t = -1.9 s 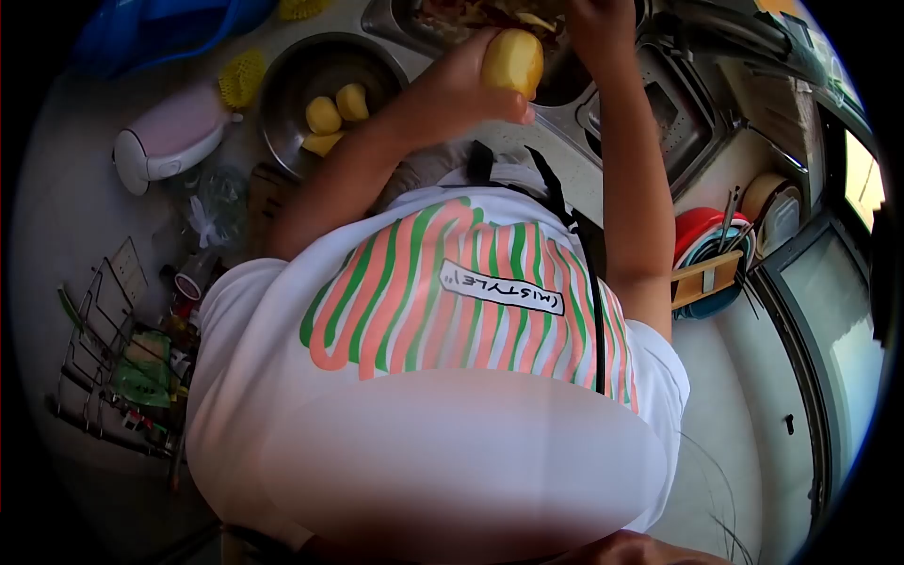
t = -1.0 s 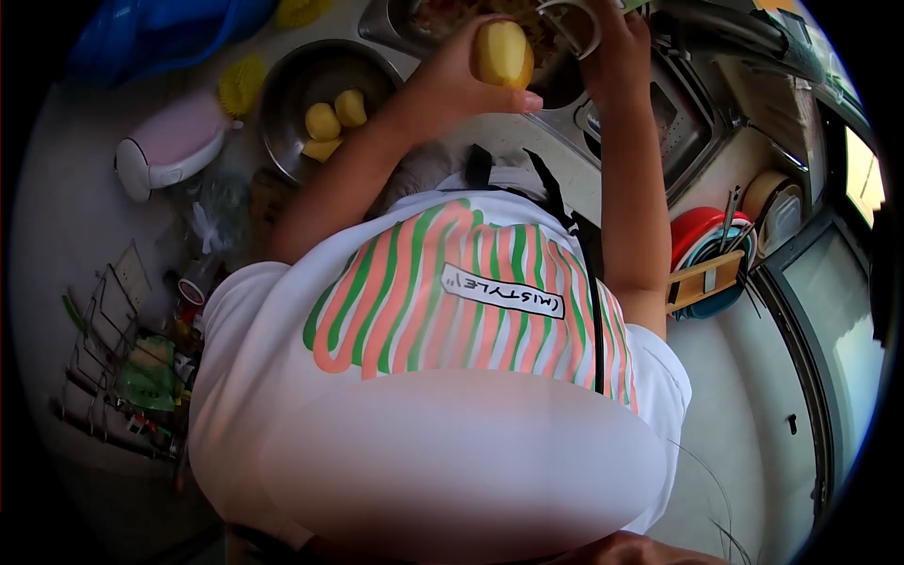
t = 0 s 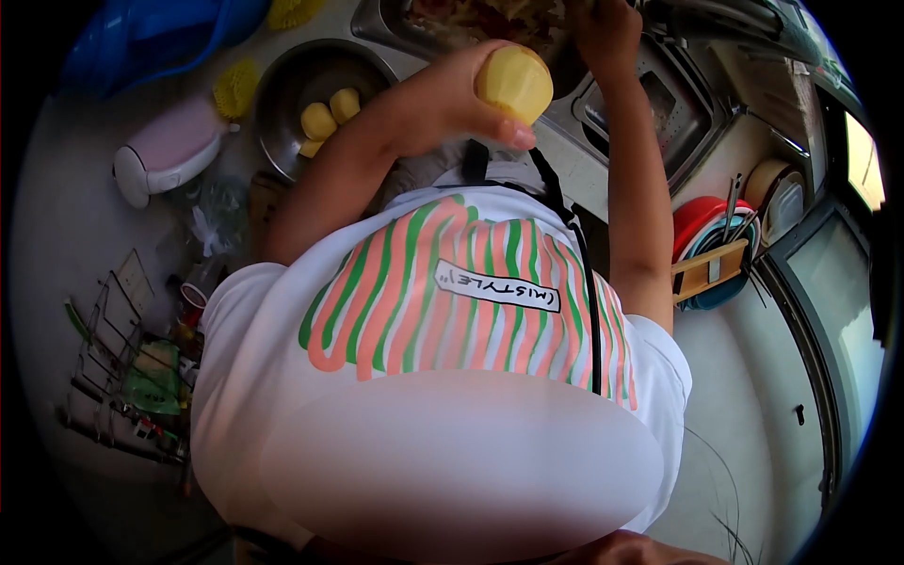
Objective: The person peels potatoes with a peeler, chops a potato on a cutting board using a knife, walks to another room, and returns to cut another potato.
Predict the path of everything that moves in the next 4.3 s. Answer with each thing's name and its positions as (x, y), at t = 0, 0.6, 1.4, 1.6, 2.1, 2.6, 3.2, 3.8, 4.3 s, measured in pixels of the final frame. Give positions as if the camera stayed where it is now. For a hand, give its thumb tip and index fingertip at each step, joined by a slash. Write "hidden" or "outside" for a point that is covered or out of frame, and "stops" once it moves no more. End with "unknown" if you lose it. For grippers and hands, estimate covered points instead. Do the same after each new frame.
oval yellow potato: (514, 83) (513, 49) (511, 61) (504, 45) (513, 43) (508, 30) (509, 39) (508, 29) (508, 40)
white peeler with green handle: hidden (575, 22) (548, 25) (541, 26) (560, 8) (580, 17) (562, 17) (540, 18) (550, 21)
left hand: (525, 140)/(540, 71) (548, 87)/(531, 8) (547, 101)/(541, 78) (538, 86)/(529, 59) (529, 71)/(513, 34) (529, 63)/(515, 16) (538, 69)/(520, 22) (542, 63)/(521, 17) (528, 69)/(519, 17)

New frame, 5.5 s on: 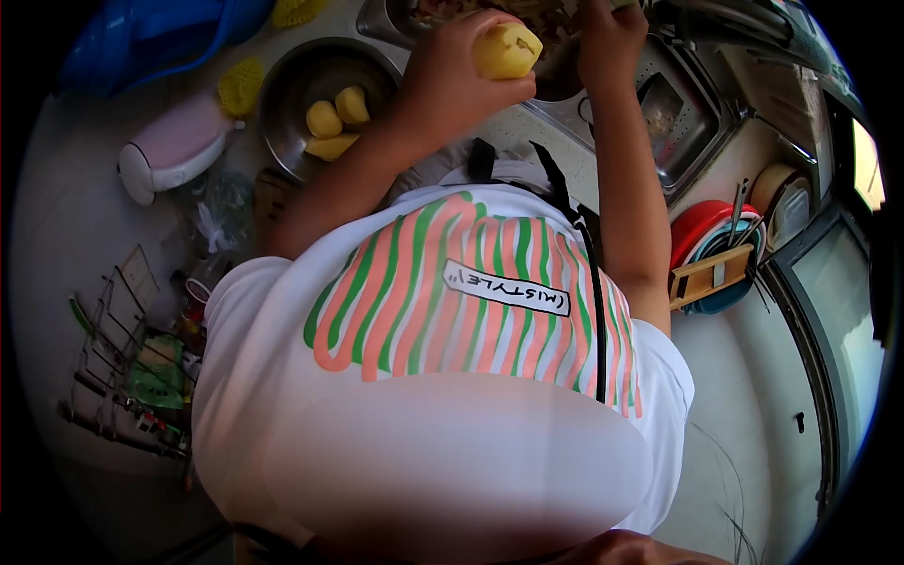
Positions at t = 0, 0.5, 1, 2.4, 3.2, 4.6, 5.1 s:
white peeler with green handle: hidden (546, 23) (564, 19) (559, 16) hidden (605, 21) (553, 22)
left hand: (530, 81)/(517, 32) (531, 73)/(518, 34) (529, 81)/(514, 33) (521, 73)/(507, 24) (546, 81)/(524, 24) (504, 27)/(505, 11) (526, 74)/(519, 42)

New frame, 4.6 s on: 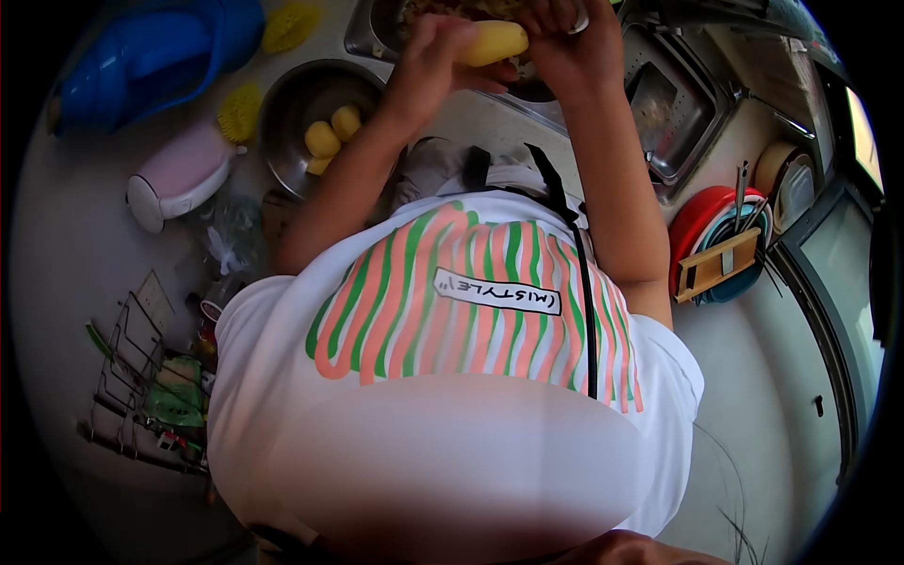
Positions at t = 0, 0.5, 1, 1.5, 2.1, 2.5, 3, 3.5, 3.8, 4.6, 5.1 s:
oval yellow potato: (492, 42) (488, 55) (496, 54) (495, 51) (514, 61) (506, 70) (513, 57) (500, 56) (518, 55) (569, 8) outside
white peeler with green handle: (578, 17) (525, 25) (546, 16) (541, 30) (579, 20) (589, 7) outside (592, 11) (610, 33) (611, 82) (611, 82)
left hand: (478, 36)/(479, 19) (505, 80)/(496, 49) (499, 71)/(490, 27) (515, 67)/(504, 33) (541, 89)/(527, 62) (539, 98)/(531, 88) (506, 59)/(512, 77) (520, 79)/(520, 75) (539, 32)/(542, 49) outside outside
right hand: outside outside outside outside outside outside/(576, 1) outside outside/(577, 7) (604, 26)/(598, 21) (659, 18)/(655, 19) (657, 35)/(647, 27)

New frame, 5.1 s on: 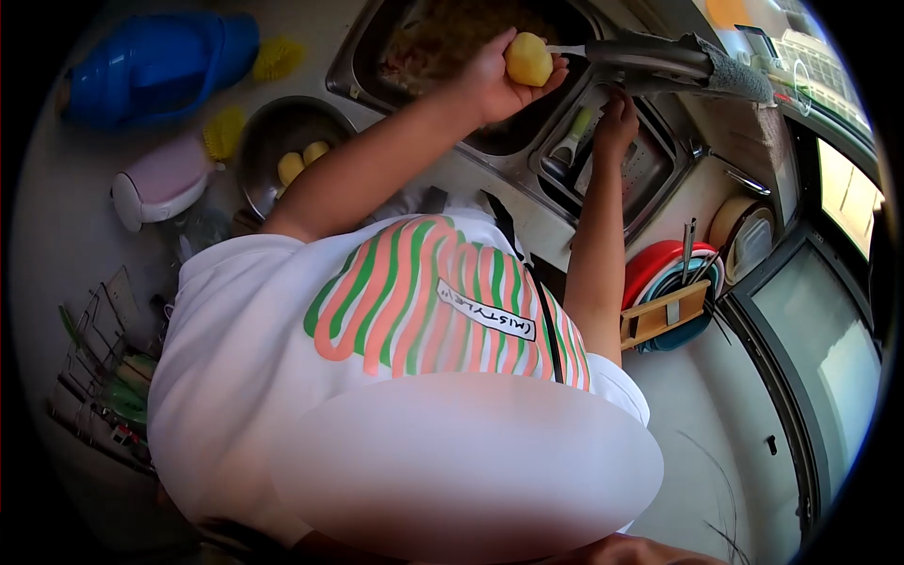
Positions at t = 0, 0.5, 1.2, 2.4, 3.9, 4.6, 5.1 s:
oval yellow potato: (528, 59) (544, 57) (519, 56) (537, 78) (271, 166) stops
white peeler with green handle: (571, 140) (571, 140) (571, 140) (571, 140) (571, 140) (576, 135) (592, 136)
long peeled potato: (291, 196) (291, 196) (291, 196) (291, 196) (291, 196) (317, 203) (373, 206)
left hand: (518, 33)/(544, 42) (531, 28)/(551, 39) (403, 58)/(397, 52) (530, 50)/(552, 57) (279, 175)/(253, 173) (345, 212)/(309, 199) (412, 222)/(377, 174)
right hand: (618, 97)/(611, 87) (599, 101)/(608, 87) (521, 36)/(509, 30) (624, 69)/(605, 65) (584, 169)/(587, 156) (569, 116)/(581, 106) (590, 125)/(583, 131)

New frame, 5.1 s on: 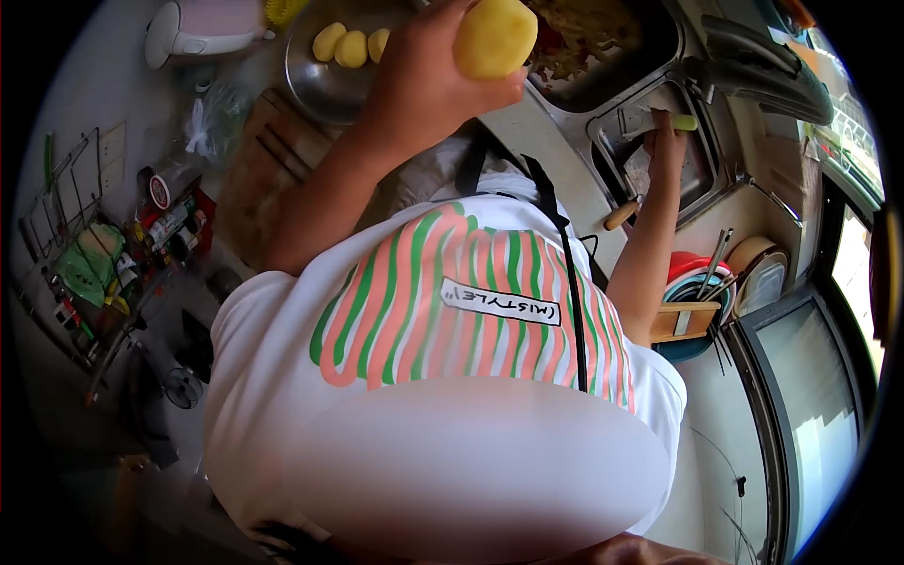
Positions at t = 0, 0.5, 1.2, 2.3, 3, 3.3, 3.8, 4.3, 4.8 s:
white peeler with green handle: (655, 121) (690, 93) (691, 107) (709, 117) (720, 121) (714, 121) (686, 80) (666, 46) (662, 48)
long peeled potato: (496, 37) (598, 41) (627, 26) (639, 49) (596, 64) (616, 64) (621, 68) (593, 41) (604, 40)
left hand: (525, 76)/(511, 12) outside/(605, 41) (643, 10)/(642, 15) (642, 83)/(655, 51) (635, 43)/(630, 60) (651, 69)/(645, 76) (622, 98)/(634, 78) (585, 59)/(591, 20) (610, 62)/(637, 28)
right hand: (658, 110)/(648, 115) (692, 75)/(695, 77) (686, 91)/(680, 95) (741, 121)/(729, 110) (739, 124)/(722, 110) (736, 121)/(722, 106) (700, 65)/(690, 64) (680, 29)/(669, 30) (684, 35)/(668, 24)

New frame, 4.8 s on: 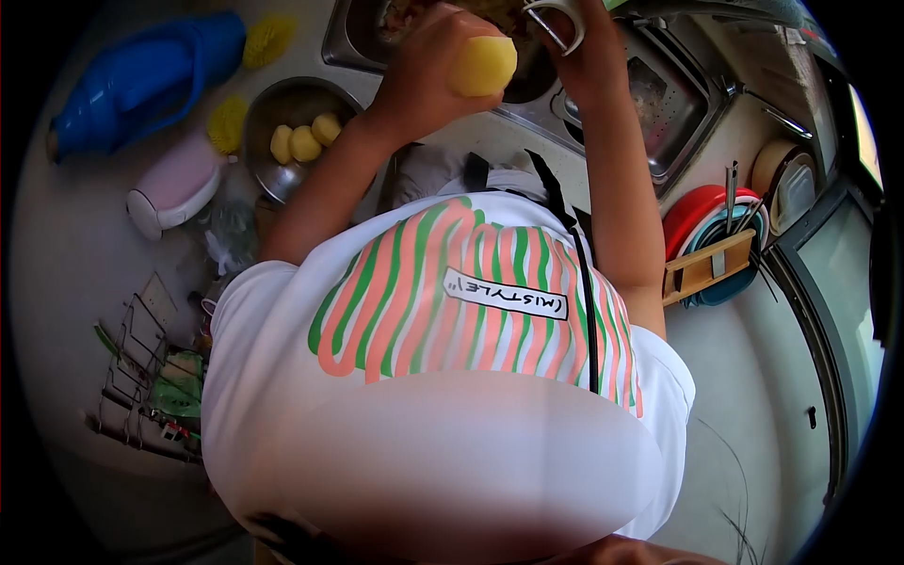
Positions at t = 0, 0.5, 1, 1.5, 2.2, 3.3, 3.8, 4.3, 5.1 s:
white peeler with green handle: (568, 14) (616, 61) (591, 80) stops
long peeled potato: (484, 66) (482, 38) (525, 18) outside outside (290, 126) stops
stubby peeled potato: (326, 130) (326, 130) (326, 130) (326, 130) (326, 130) (325, 132) (364, 54) outside (412, 58)
left hand: (506, 82)/(506, 38) (509, 48)/(505, 1) outside outside outside (339, 141)/(313, 124) (346, 44)/(351, 31) outside (430, 72)/(418, 44)
right hand: outside (607, 50)/(620, 58) (654, 36)/(628, 39) (638, 18)/(638, 33) (647, 30)/(637, 28) (645, 19)/(629, 8) (645, 13)/(635, 9) (631, 31)/(626, 25) (672, 150)/(665, 139)

